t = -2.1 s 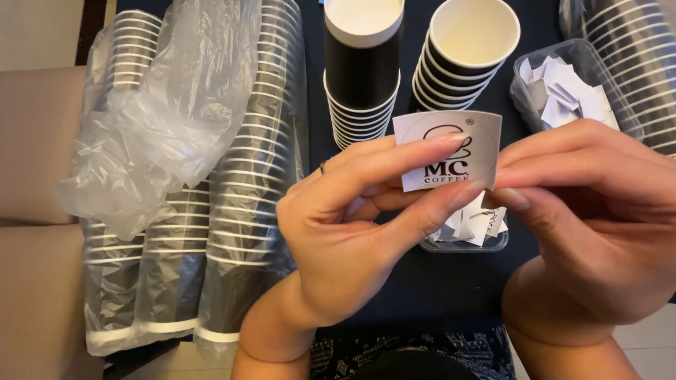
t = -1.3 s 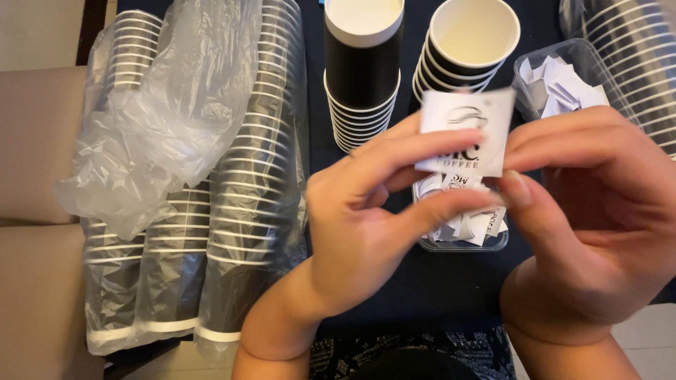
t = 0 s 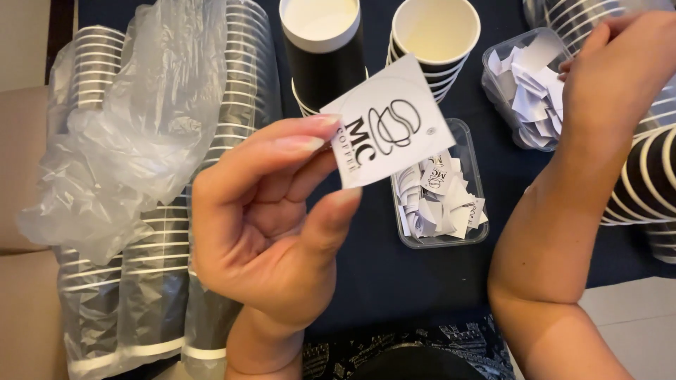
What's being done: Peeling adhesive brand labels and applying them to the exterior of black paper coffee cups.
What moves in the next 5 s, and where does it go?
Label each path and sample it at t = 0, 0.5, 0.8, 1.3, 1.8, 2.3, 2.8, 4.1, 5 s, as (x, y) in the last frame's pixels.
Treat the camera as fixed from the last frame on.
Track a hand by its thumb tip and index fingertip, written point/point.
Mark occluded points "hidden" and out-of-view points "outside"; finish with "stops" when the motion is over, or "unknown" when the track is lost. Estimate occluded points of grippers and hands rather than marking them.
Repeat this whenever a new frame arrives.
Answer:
white MC Coffee label: (388, 122) (433, 118) (474, 76) (504, 51) (545, 18) outside (586, 14) (440, 190) (429, 182)
black paper coffee cup: (324, 57) (324, 57) (324, 57) (299, 55) outside (377, 127) (363, 128) (390, 150) (404, 150)
left hand: (342, 191)/(295, 145) (433, 178)/(372, 150) (455, 216)/(306, 88) (371, 113)/(277, 41) (373, 117)/(269, 33) (435, 191)/(393, 131) (369, 169)/(382, 80) (337, 172)/(324, 58) (391, 189)/(338, 55)
right hand: (609, 34)/(579, 48) (504, 130)/(491, 112) (524, 89)/(535, 82) (279, 42)/outside outside (477, 124)/(573, 50) (628, 97)/(618, 19) (497, 176)/(505, 168) (470, 164)/(480, 162)

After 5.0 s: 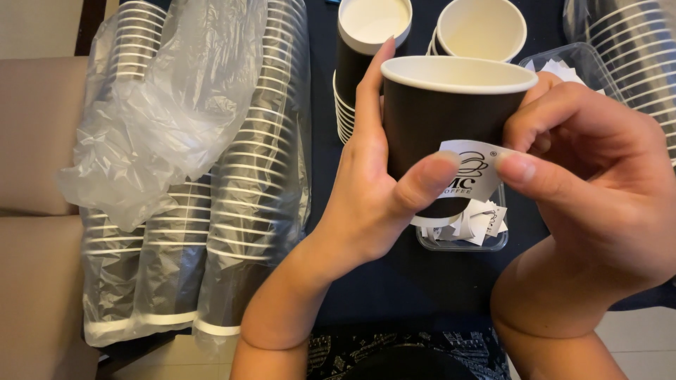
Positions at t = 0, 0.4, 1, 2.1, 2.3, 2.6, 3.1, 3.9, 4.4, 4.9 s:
white MC Coffee label: (468, 170) (469, 160) (476, 169) (489, 198) (604, 70) (504, 18) hidden hidden hidden hidden
black paper coffee cup: (454, 132) (460, 135) (473, 130) (504, 143) (600, 53) (541, 12) (494, 27) stops
white MC Coffee label: hidden hidden hidden hidden hidden hidden hidden hidden (484, 188) (466, 128)
left hand: (447, 163)/(388, 39) (458, 141)/(412, 51) (437, 134)/(404, 55) (445, 163)/(427, 41) (391, 127)/(368, 31) (431, 91)/(311, 9) (422, 92)/(330, 16) (459, 173)/(458, 177) (480, 190)/(501, 187) (440, 151)/(475, 166)
right hand: (509, 158)/(519, 157) (504, 127)/(532, 136) (459, 162)/(561, 109) (518, 188)/(619, 29) (667, 79)/outside (529, 4)/outside (564, 70)/(602, 36) outside/(654, 102) (522, 173)/(505, 159) (503, 158)/(510, 153)

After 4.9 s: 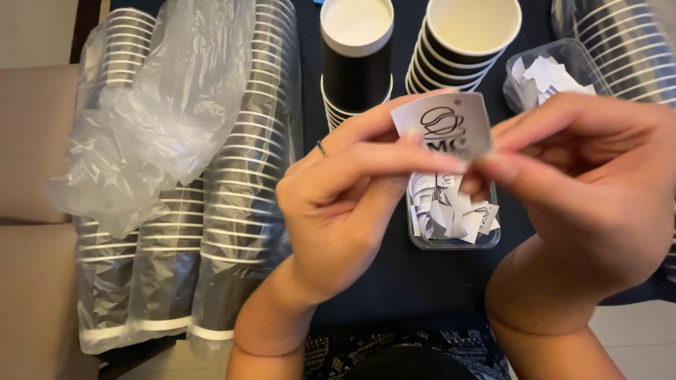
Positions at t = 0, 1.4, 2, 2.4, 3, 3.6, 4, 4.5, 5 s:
white MC Coffee label: (444, 127) (426, 135) (425, 133) (426, 134) (444, 127) (406, 131) (436, 130) (475, 115) hidden
left hand: (415, 150)/(449, 164) (443, 184)/(420, 117) (444, 184)/(415, 115) (443, 186)/(417, 116) (470, 191)/(448, 131) (332, 153)/(332, 147) (379, 165)/(367, 153) (455, 178)/(432, 152) (405, 82)/(284, 7)
right hand: (483, 155)/(490, 150) (488, 183)/(480, 167) (486, 182)/(480, 165) (490, 182)/(478, 167) (494, 170)/(500, 155) (620, 33)/(621, 40) (658, 37)/(638, 44) (530, 132)/(520, 108) (499, 17)/outside

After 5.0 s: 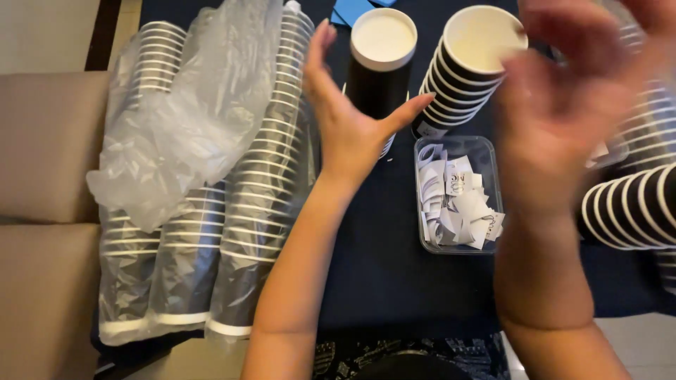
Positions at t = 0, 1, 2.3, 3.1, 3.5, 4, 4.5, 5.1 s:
white MC Coffee label: hidden hidden (547, 203) (503, 195) (502, 188) (487, 151) (479, 133) (486, 140)
black paper coffee cup: (380, 61) (540, 133) (451, 119) (486, 151) (489, 153) (474, 140) (463, 126) (467, 129)
left hand: (424, 98)/(320, 30) (450, 143)/(367, 25) (483, 173)/(428, 86) (516, 232)/(456, 71) (509, 197)/(455, 73) (456, 137)/(428, 69) (447, 125)/(408, 70) (462, 150)/(411, 53)
right hand: (512, 45)/outside (628, 250)/(650, 56) (602, 170)/(581, 174) (535, 169)/(561, 172) (530, 164)/(559, 173) (478, 187)/(565, 131) (470, 85)/(532, 115) (467, 152)/(595, 63)

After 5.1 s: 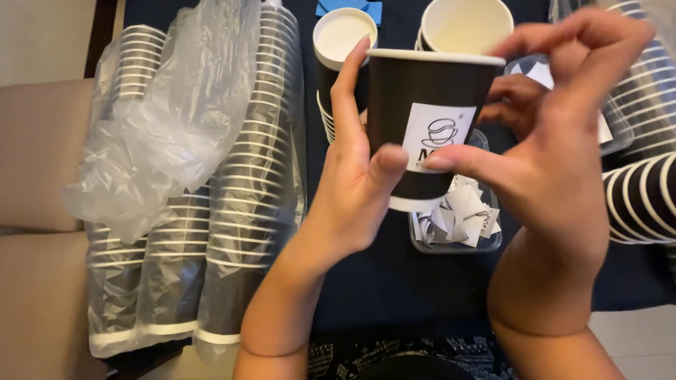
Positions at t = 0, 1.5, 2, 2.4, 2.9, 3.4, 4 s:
black paper coffee cup: (429, 125) (469, 31) stops
white MC Coffee label: hidden hidden (445, 108) (413, 106) (406, 111) (409, 118) (411, 120)
left hand: (391, 155)/(360, 44) (468, 165)/(473, 156) (415, 137)/(380, 120) (409, 139)/(406, 107) (416, 157)/(396, 115) (420, 167)/(398, 120) (421, 174)/(401, 124)
right hand: (423, 151)/(552, 47) (572, 41)/outside (444, 130)/(450, 126) (437, 126)/(447, 118) (448, 140)/(451, 139) (458, 152)/(457, 144) (464, 158)/(459, 152)

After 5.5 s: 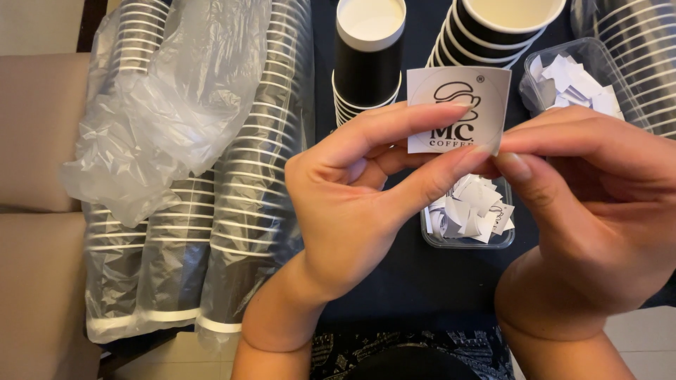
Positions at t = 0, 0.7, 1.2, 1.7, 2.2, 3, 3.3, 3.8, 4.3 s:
white MC Coffee label: (457, 110) (472, 92) (422, 90) (438, 91) (533, 76) hidden hidden outside (493, 172)
black paper coffee cup: (370, 51) (370, 51) (370, 51) (370, 51) (370, 51) (531, 8) (456, 83) (406, 79) (450, 128)
left hand: (473, 170)/(451, 115) (422, 124)/(425, 112) (373, 112)/(359, 118) (419, 126)/(377, 124) (471, 133)/(398, 50) (413, 105)/outside (440, 207)/(416, 62) (449, 159)/(357, 32) (407, 117)/(401, 54)
right hand: (503, 146)/(507, 149) (537, 107)/(535, 106) outside unknown

